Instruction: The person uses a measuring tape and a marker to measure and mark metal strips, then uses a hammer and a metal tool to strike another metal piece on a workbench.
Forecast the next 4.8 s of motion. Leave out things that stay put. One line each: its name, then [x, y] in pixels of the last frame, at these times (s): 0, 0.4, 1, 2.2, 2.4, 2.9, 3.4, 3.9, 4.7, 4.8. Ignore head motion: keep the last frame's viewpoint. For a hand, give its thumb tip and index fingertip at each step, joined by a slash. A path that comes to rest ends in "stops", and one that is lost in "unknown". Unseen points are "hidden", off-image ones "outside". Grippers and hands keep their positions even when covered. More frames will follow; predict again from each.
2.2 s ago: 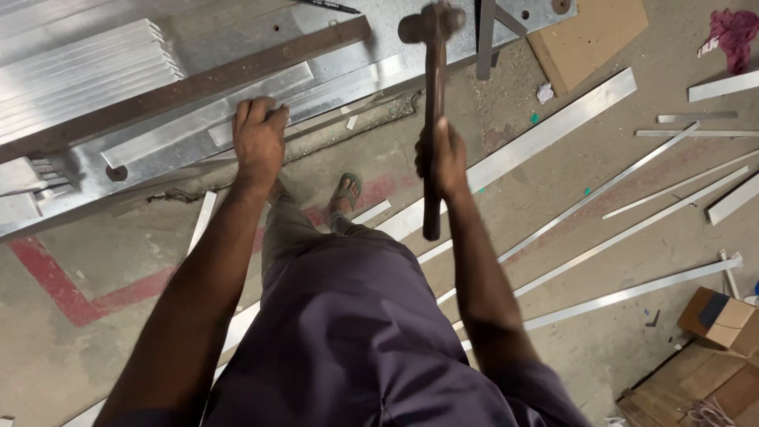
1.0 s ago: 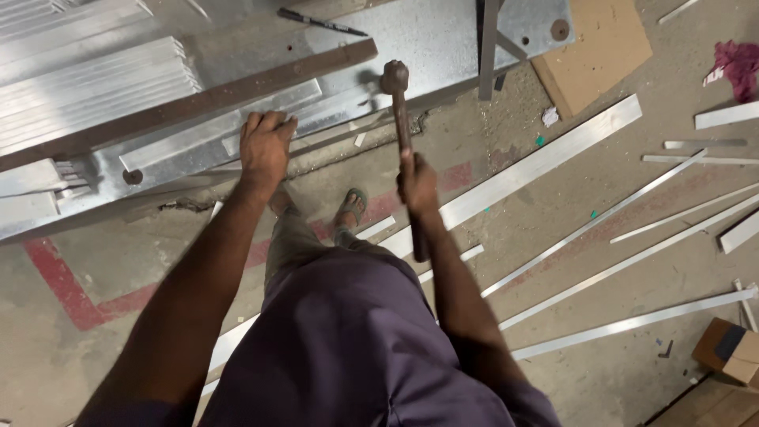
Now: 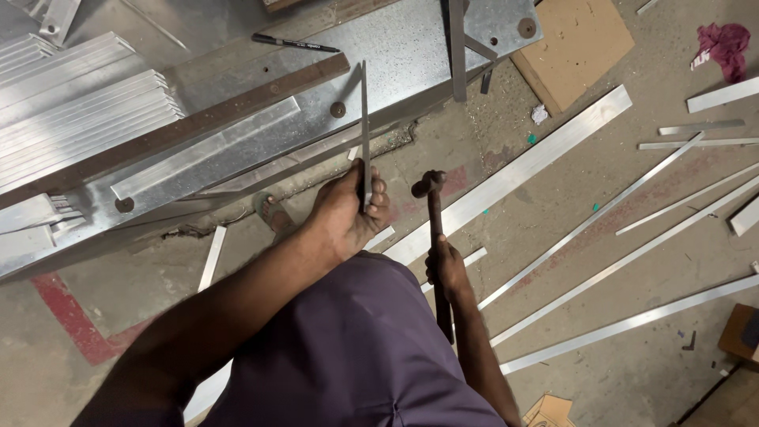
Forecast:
wooden-handled hammer: [438, 243] [433, 241] [416, 173] [398, 60] stops
flat aluminium strip: [365, 133] [373, 138] [326, 104] [238, 148] [214, 153] [212, 158] [185, 159] [71, 108] hidden hidden
flat aluminium strip: [208, 148] [208, 148] [208, 148] [208, 148] [198, 147] [205, 149] [181, 152] [69, 103] hidden hidden
left hand: [362, 162]/[373, 178] [360, 158]/[376, 166] [277, 159]/[280, 141] [162, 188]/[157, 183] [138, 193]/[133, 182] [143, 192]/[135, 173] [101, 183]/[100, 165] [5, 137]/outside [47, 177]/[4, 120] [48, 173]/[7, 119]
right hand: [443, 235]/[433, 255] [436, 231]/[427, 252] [421, 168]/[412, 189] [321, 110]/[324, 100] [290, 128]/[288, 97] [286, 131]/[281, 111] [276, 121]/[272, 114] [145, 75]/[127, 63] [143, 129]/[93, 73] [141, 126]/[85, 70]

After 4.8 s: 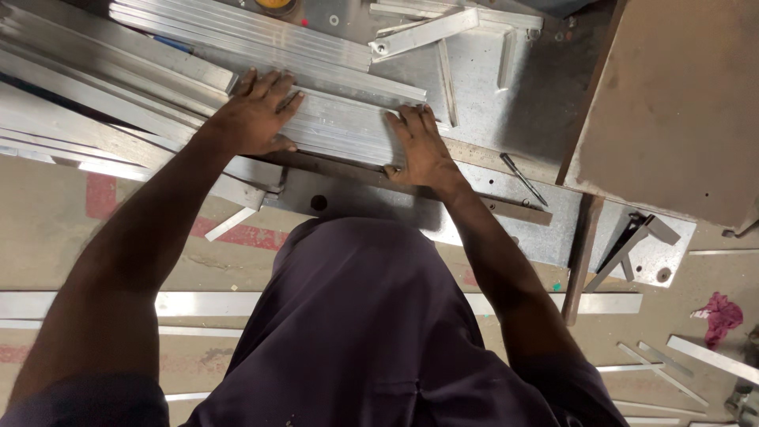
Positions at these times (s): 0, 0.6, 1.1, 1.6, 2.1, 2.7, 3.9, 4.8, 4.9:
stack of aluminium strips: [333, 127] [350, 134] [408, 143] [402, 140] [399, 142] [402, 145] [412, 141] [429, 228] [427, 231]
left hand: [293, 151]/[299, 94] [315, 155]/[322, 98] [374, 156]/[380, 111] [323, 102]/[319, 85] [318, 102]/[319, 90] [342, 169]/[360, 116] [348, 170]/[382, 95] [377, 255]/[395, 196] [374, 254]/[395, 197]
right hand: [388, 171]/[390, 110] [415, 182]/[414, 107] [477, 194]/[488, 132] [507, 143]/[506, 135] [492, 151]/[495, 134] [469, 196]/[476, 130] [473, 190]/[488, 111] [490, 256]/[501, 219] [485, 258]/[497, 220]

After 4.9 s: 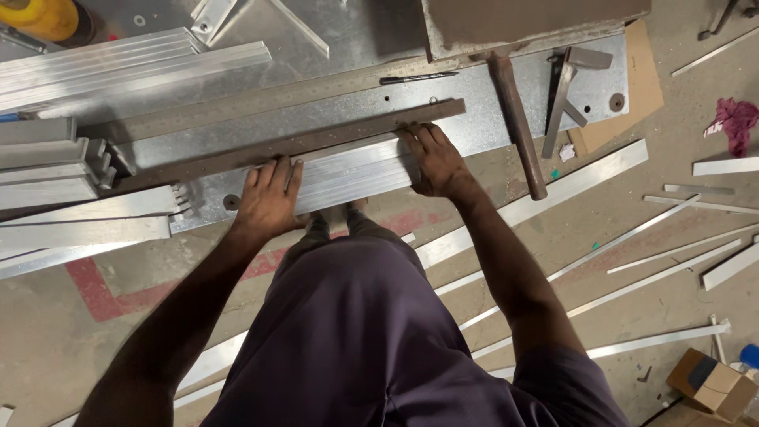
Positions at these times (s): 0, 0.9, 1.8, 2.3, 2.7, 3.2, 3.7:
stack of aluminium strips: [350, 173] [344, 166] [345, 167] [344, 165] [343, 170] [328, 164] [346, 164]
left hand: [310, 220]/[297, 156] [306, 212]/[244, 181] [306, 210]/[244, 172] [302, 204]/[242, 171] [298, 205]/[245, 170] [306, 200]/[250, 162] [324, 200]/[300, 143]
right hand: [415, 172]/[405, 129] [404, 183]/[433, 131] [420, 175]/[452, 135] [422, 172]/[450, 128] [421, 165]/[433, 119] [405, 179]/[396, 128] [405, 174]/[399, 131]

